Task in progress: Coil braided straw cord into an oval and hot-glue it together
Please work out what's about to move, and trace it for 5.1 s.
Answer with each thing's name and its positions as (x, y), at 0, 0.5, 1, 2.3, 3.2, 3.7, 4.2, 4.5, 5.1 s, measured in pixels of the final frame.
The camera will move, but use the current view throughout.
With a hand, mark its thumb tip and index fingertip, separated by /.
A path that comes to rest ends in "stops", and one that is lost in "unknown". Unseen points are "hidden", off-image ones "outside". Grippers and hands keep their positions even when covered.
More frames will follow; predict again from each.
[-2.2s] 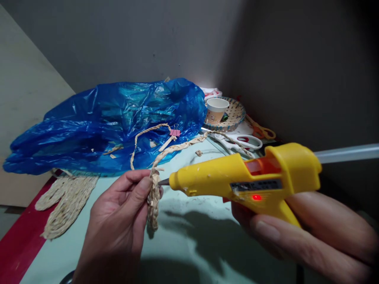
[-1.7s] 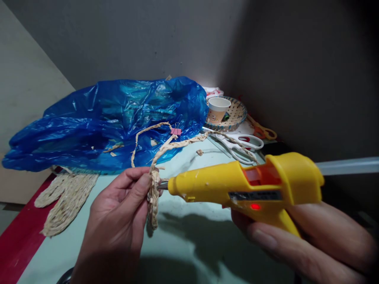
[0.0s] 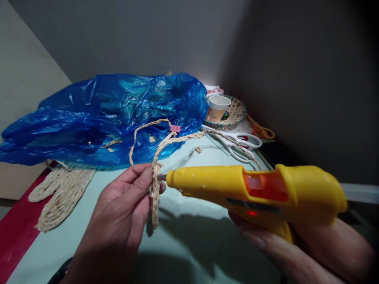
yellow hot glue gun: (252, 193) (250, 204) (233, 199) (193, 215) stops
oval coil of braided straw cord: (155, 197) (153, 196) (151, 193) (146, 195) (149, 194) (151, 199) (158, 202) (155, 202) (167, 171)
left hand: (155, 167)/(159, 165) (156, 166)/(155, 164) (157, 165)/(154, 163) (143, 174)/(149, 171) (150, 172)/(154, 170) (156, 170)/(151, 165) (168, 173)/(159, 167) (163, 172)/(155, 168) (84, 142)/(94, 127)
right hand: (230, 225)/(208, 197) (234, 234)/(210, 194) (236, 231)/(217, 202) (193, 170)/(179, 179) (176, 212)/(160, 192) (175, 204)/(159, 177) (172, 202)/(165, 197) (169, 211)/(157, 191) (182, 183)/(167, 178)

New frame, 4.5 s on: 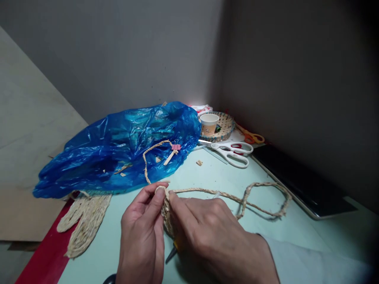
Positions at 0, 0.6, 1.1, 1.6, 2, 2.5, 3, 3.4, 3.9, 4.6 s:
oval coil of braided straw cord: (167, 213) (174, 185) (189, 187) (183, 190) (183, 190) (186, 186) (184, 191) (185, 194) (184, 199) (184, 200)
left hand: (170, 186)/(164, 184) (114, 172)/(118, 160) (154, 176)/(150, 190) (155, 173)/(145, 197) (162, 174)/(160, 179) (144, 175)/(136, 200) (106, 218)/(111, 213) (84, 226)/(78, 262) unknown
right hand: (180, 221)/(168, 205) (186, 193)/(174, 191) (190, 186)/(190, 197) (189, 189)/(190, 201) (188, 189)/(181, 196) (186, 183)/(184, 193) (179, 187)/(182, 194) (185, 193)/(186, 202) (184, 198)/(182, 204) (184, 198)/(182, 207)

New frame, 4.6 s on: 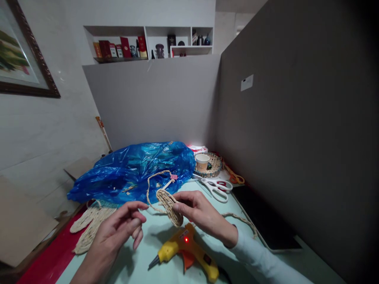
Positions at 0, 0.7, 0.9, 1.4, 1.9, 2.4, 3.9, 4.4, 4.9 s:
oval coil of braided straw cord: (170, 207) (172, 200) (171, 200) (171, 201) (169, 205) (165, 210) stops
left hand: (143, 211)/(146, 207) (159, 205)/(161, 214) (156, 203)/(159, 209) (150, 195)/(152, 201) (152, 197)/(152, 210) (152, 198)/(152, 205) (154, 202)/(153, 205) (150, 200)/(146, 217) (154, 199)/(151, 205)
right hand: (170, 205)/(169, 213) (173, 197)/(168, 203) (172, 198)/(167, 202) (171, 199)/(167, 207) (170, 202)/(164, 207) (170, 209)/(164, 209) (171, 209)/(163, 213) stops

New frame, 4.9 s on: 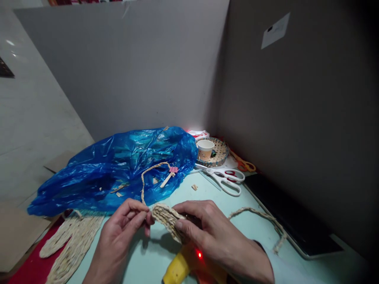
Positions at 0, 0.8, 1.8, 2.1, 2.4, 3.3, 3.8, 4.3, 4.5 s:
oval coil of braided straw cord: (169, 222) (168, 223) (166, 225) (166, 229) (165, 230) (160, 243) (168, 223) stops
left hand: (150, 209)/(148, 216) (144, 204)/(138, 223) (142, 208)/(141, 227) (146, 212)/(144, 215) (146, 208)/(149, 208) (141, 211)/(139, 229) (137, 209)/(139, 204) (144, 209)/(144, 208) (146, 210)/(144, 226)
right hand: (177, 222)/(168, 229) (176, 224)/(168, 231) (175, 225)/(165, 225) (175, 229)/(164, 235) (176, 231)/(159, 231) (172, 243)/(174, 263) (176, 223)/(173, 237) (178, 222)/(176, 239) (178, 224)/(175, 240)

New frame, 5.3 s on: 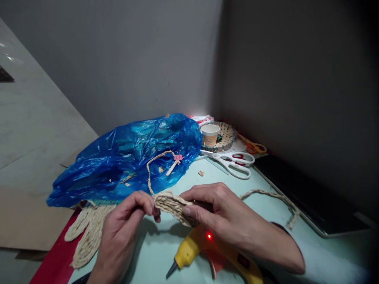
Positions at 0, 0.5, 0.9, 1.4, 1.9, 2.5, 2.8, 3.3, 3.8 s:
oval coil of braided straw cord: (175, 208) (173, 212) (182, 231) (184, 255) (181, 253) (180, 236) (187, 233) (177, 215) (177, 214)
left hand: (149, 202)/(150, 217) (158, 203)/(156, 196) (161, 206)/(159, 201) (168, 212)/(168, 214) (169, 211)/(167, 214) (165, 200)/(169, 205) (175, 208)/(171, 215) (150, 195)/(161, 200) (148, 193)/(144, 189)
right hand: (184, 207)/(178, 219) (182, 212)/(175, 222) (186, 207)/(179, 211) (191, 212)/(183, 217) (195, 225)/(176, 231) (191, 218)/(174, 221) (187, 216)/(174, 221) (185, 226)/(177, 223) (178, 227)/(176, 220)

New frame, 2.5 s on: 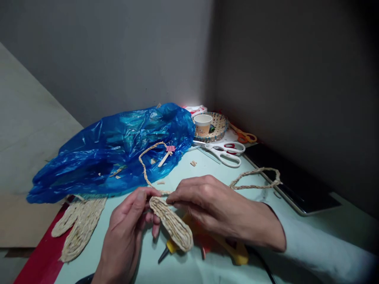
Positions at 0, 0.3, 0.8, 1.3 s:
oval coil of braided straw cord: (171, 224) (178, 220) (168, 204) (167, 203)
left hand: (155, 190)/(160, 195) (166, 198)/(162, 205) (139, 186)/(152, 191) (137, 184)/(133, 181)
right hand: (182, 206)/(165, 210) (178, 205)/(165, 210) (176, 214)/(168, 212) (167, 215)/(167, 209)

